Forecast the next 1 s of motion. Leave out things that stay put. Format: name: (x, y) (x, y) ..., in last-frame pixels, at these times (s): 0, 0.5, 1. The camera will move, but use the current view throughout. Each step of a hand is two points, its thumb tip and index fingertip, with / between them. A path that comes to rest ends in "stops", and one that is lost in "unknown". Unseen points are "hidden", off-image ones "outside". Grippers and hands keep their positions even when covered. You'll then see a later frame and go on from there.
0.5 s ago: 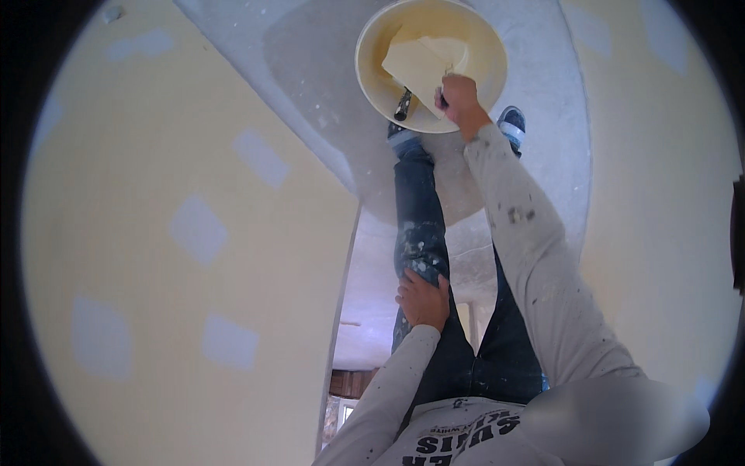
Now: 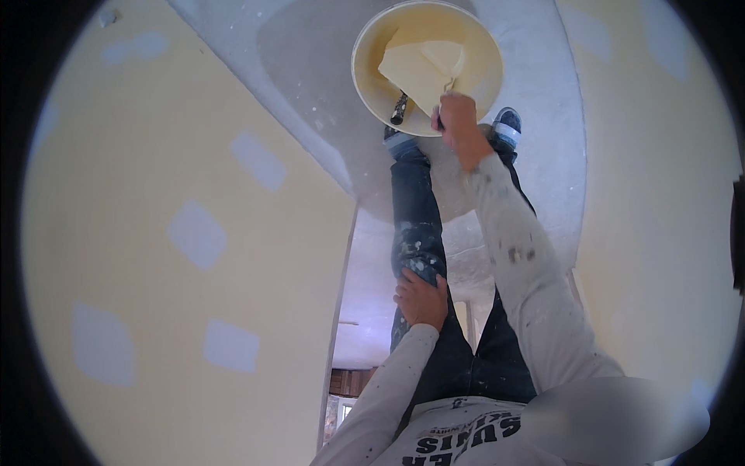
small paint roller: (449, 87) (443, 106) (439, 143)
left hand: (436, 276)/(402, 269) (436, 272)/(402, 266) (410, 245)/(371, 236)
right hand: (440, 98)/(439, 101) (441, 111)/(434, 112) (458, 176)/(447, 176)

